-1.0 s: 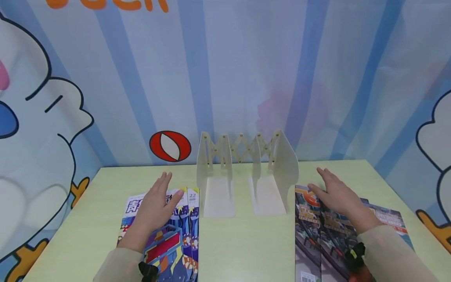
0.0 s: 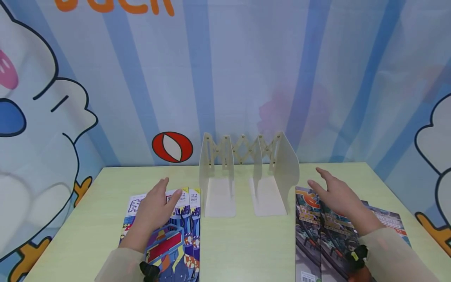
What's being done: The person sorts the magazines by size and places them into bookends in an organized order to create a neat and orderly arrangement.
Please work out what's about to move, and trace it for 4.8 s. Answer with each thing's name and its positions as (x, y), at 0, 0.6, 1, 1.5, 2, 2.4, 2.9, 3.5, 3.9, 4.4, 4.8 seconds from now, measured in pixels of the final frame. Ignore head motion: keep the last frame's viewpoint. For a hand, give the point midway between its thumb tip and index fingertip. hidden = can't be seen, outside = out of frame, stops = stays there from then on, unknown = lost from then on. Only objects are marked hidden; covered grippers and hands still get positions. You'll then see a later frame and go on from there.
left hand: (178, 181) (173, 189) (167, 198) (160, 202) (154, 205) (152, 203) (139, 195) (137, 193) (139, 190) (142, 187) (141, 183)
right hand: (305, 172) (301, 169) (301, 166) (296, 161) (290, 162) (289, 160) stops

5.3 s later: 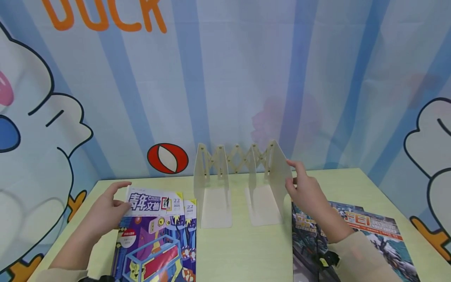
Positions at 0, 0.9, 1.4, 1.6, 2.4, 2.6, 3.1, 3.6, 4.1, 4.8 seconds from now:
purple illustrated magazine: (152, 244) (152, 241) (154, 237) (156, 235) (166, 230) (166, 230) (163, 231) (163, 229) (173, 224) (179, 219)
left hand: (138, 188) (142, 183) (143, 183) (143, 182) (143, 180) (143, 179) (142, 177) (137, 174) (150, 172) (158, 171)

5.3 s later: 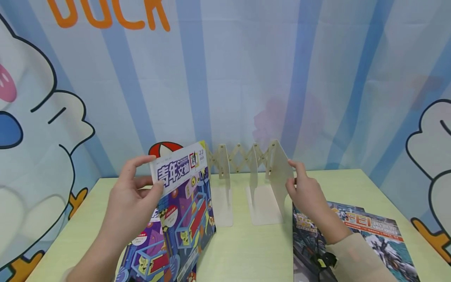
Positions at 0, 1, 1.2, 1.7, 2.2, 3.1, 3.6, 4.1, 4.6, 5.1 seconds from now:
purple illustrated magazine: (187, 211) (195, 202) (197, 199) (201, 193) (208, 190) (219, 182) (229, 177) (230, 163) (229, 159) (229, 160)
left hand: (164, 166) (171, 166) (173, 167) (179, 168) (189, 170) (213, 167) (233, 171) stops

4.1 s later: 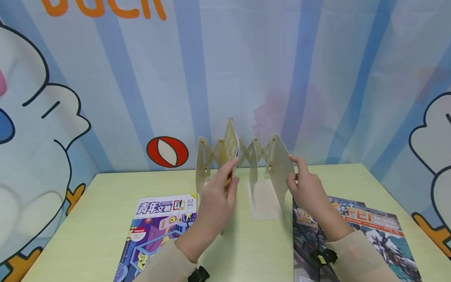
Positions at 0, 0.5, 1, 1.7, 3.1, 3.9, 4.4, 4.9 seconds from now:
purple illustrated magazine: (230, 159) (228, 155) (228, 156) (233, 166) (231, 173) stops
left hand: (238, 167) (234, 163) (236, 165) (239, 166) (222, 172) (207, 175) (202, 178) (196, 184)
right hand: (284, 162) (281, 161) (281, 161) (281, 161) (281, 161) (283, 177) stops

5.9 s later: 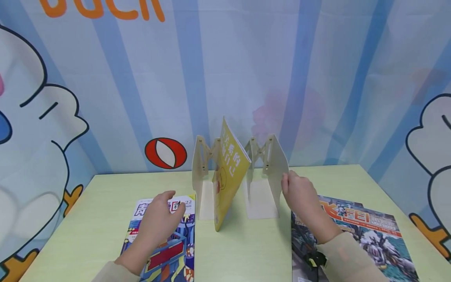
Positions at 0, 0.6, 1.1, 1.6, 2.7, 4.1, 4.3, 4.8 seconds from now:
left hand: (183, 193) (174, 200) (168, 206) (162, 212) (145, 205) (144, 198) (145, 194) (149, 191)

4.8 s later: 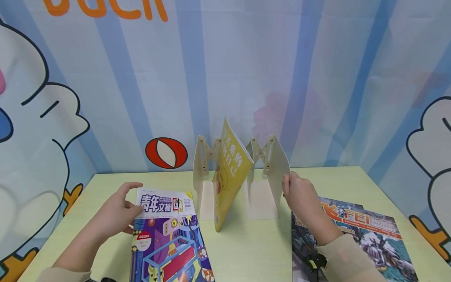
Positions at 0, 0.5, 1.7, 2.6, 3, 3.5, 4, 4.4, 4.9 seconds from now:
purple illustrated magazine: (169, 243) (170, 240) (172, 234) (172, 228) (173, 226) (173, 223) (171, 222) (170, 220) (167, 216)
left hand: (149, 191) (151, 189) (154, 184) (154, 179) (154, 178) (155, 176) (154, 172) (153, 171) (149, 168)

